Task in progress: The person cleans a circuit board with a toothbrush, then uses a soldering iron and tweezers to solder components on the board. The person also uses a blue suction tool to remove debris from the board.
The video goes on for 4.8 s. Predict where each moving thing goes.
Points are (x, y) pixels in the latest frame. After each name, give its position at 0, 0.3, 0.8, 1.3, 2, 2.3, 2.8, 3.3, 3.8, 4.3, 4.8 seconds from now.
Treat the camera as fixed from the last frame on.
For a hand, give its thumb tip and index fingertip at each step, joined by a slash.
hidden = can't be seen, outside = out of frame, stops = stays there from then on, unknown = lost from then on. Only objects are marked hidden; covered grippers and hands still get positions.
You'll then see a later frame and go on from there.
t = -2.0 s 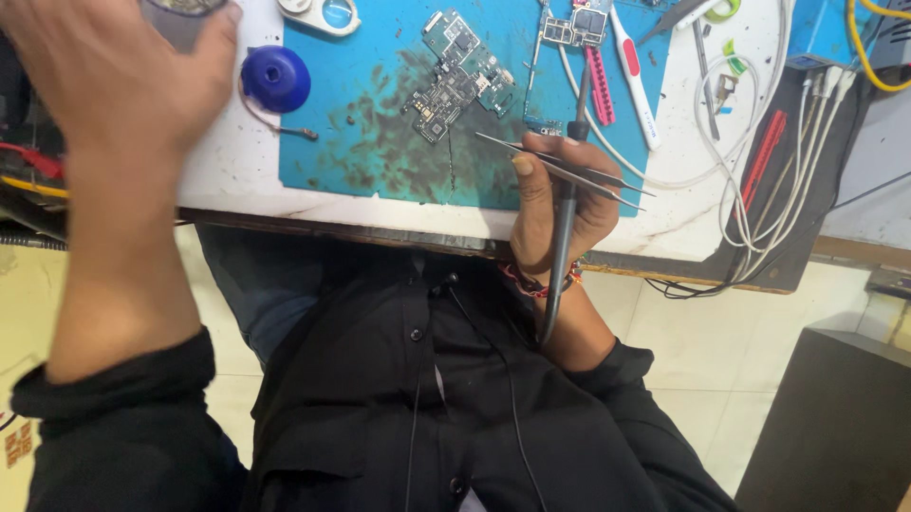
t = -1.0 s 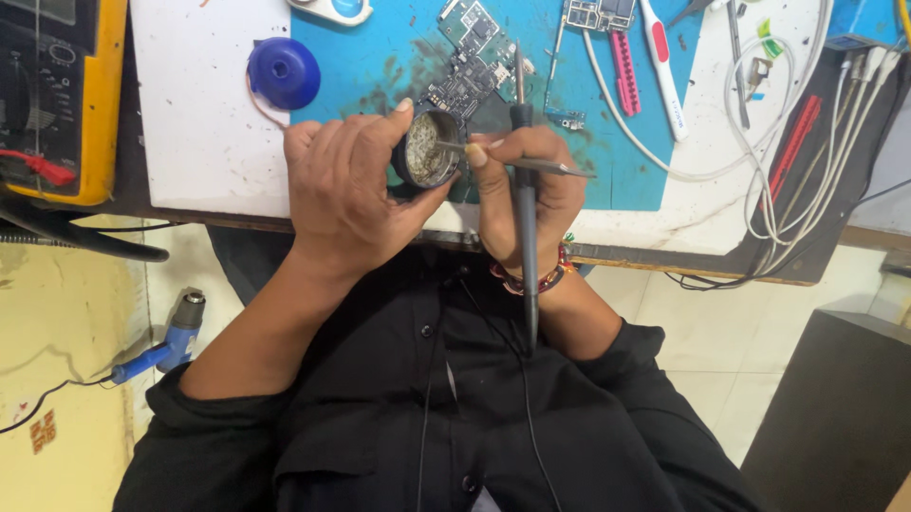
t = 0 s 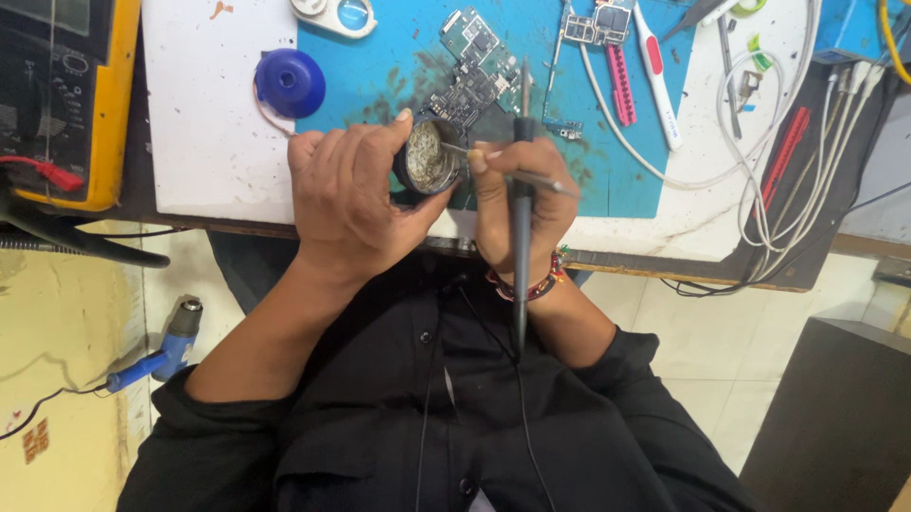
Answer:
round dark metal tin of solder residue: (426, 155) (423, 155) (355, 98) (284, 50) stops
metal tweezers: (515, 172) (498, 208) (556, 157) (550, 190) (342, 86) (358, 85) (360, 108) (353, 98) (360, 101) (365, 105) (388, 140)
soldering iron with dark grey handle: (522, 210) (504, 231) (567, 195) (541, 217) (548, 229) (533, 217) (534, 221) (534, 226) (528, 231) (520, 232) (520, 233)
blue dome-shaped desoldering tool with copper wick: (289, 82) (289, 82) (258, 56) (187, 37) stops
left hand: (452, 182)/(403, 121) (441, 182)/(397, 122) (391, 138)/(309, 58) (466, 181)/(481, 129) (424, 109)/(411, 103) (431, 110)/(411, 102) (434, 108)/(414, 118) (430, 104)/(417, 107) (432, 109)/(418, 111) (434, 110)/(419, 112) (442, 126)/(429, 125)
right hand: (478, 156)/(495, 162) (453, 186)/(475, 191) (530, 149)/(552, 132) (483, 172)/(526, 147) (515, 193)/(517, 153) (499, 181)/(513, 154) (491, 179)/(504, 165) (488, 179)/(507, 170) (484, 186)/(502, 179) (478, 186)/(495, 179) (478, 186)/(495, 179)

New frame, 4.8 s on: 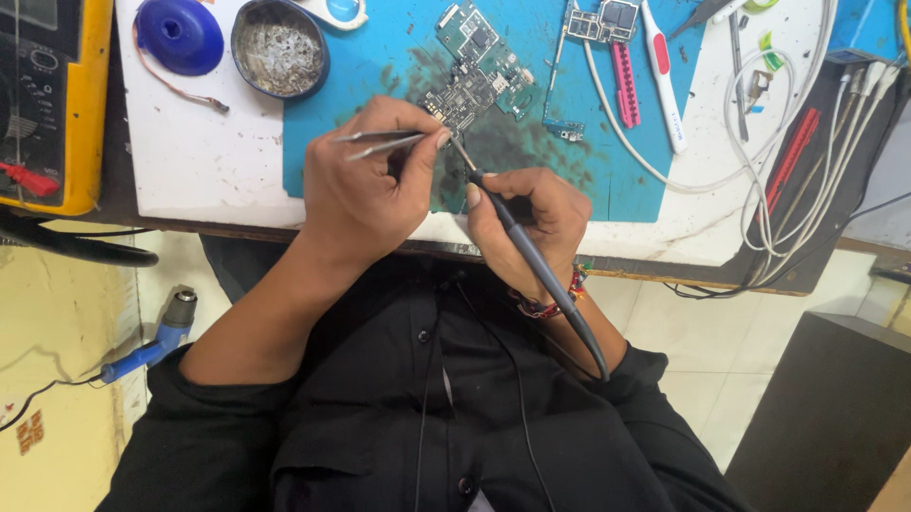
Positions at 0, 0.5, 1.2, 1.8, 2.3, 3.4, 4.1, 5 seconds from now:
metal tweezers: (384, 142) (388, 202) (386, 226) (367, 160) (360, 154) (360, 131) stops
left hand: (441, 129)/(427, 128) (431, 165)/(438, 155) (418, 175)/(426, 170) (429, 140)/(414, 131) (426, 134)/(411, 126) (429, 120)/(413, 119) stops

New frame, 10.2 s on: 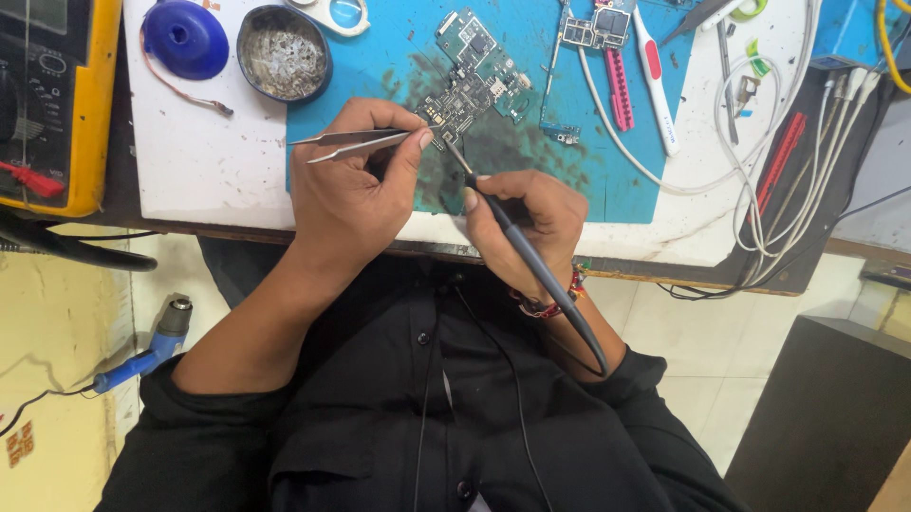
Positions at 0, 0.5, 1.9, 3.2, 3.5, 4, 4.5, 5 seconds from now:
soldering iron with dark grey handle: (517, 239) (515, 240) (533, 246) (497, 171) (480, 147) (477, 161) (542, 188) (501, 232)
blue dome-shaped desoldering tool with copper wick: (186, 40) (186, 40) (186, 40) (339, 118) (338, 110) (333, 120) (354, 123) (374, 120)
green and black L-shaped circuit board: (471, 85) (471, 85) (471, 85) (459, 97) (447, 96) (462, 96) (471, 102) (471, 102)
left hand: (423, 128)/(411, 128) (423, 129)/(410, 128) (424, 3)/(386, 39) (374, 145)/(356, 111) (371, 135)/(351, 98) (369, 136)/(345, 108) (387, 140)/(361, 114) (405, 134)/(386, 106)
right hand: (473, 194)/(488, 185) (471, 193)/(486, 184) (487, 191)/(505, 179) (480, 155)/(469, 64) (462, 148)/(462, 62) (452, 141)/(477, 80) (503, 132)/(523, 83) (460, 192)/(478, 178)

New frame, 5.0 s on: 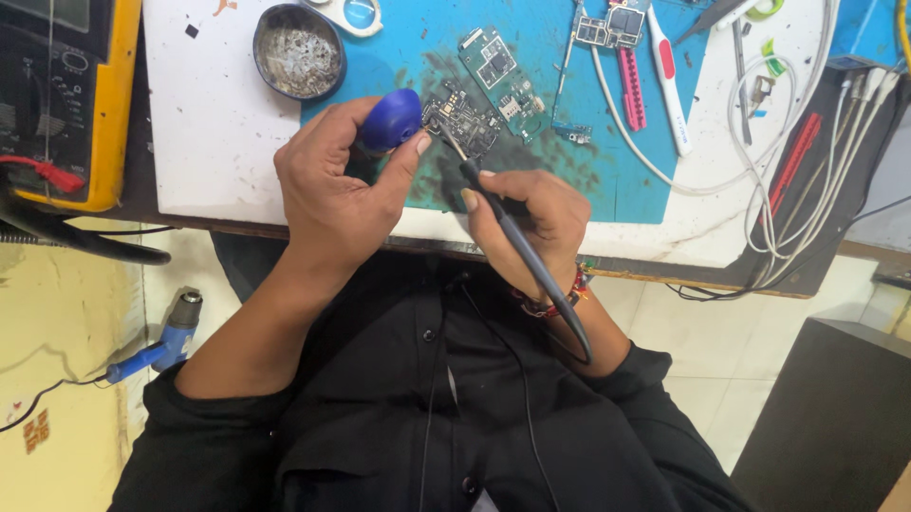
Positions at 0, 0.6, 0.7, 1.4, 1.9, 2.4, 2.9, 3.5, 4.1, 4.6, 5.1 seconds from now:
blue dome-shaped desoldering tool with copper wick: (390, 121) (388, 121) (384, 119) (374, 108) (381, 98) stops
left hand: (420, 135)/(402, 108) (419, 136)/(390, 97) (417, 134)/(382, 87) (392, 132)/(363, 88) (409, 155)/(403, 130) (409, 154)/(407, 127) (416, 153)/(413, 120) (416, 153)/(412, 122) (420, 154)/(407, 123) (413, 156)/(404, 130) (415, 155)/(403, 131)

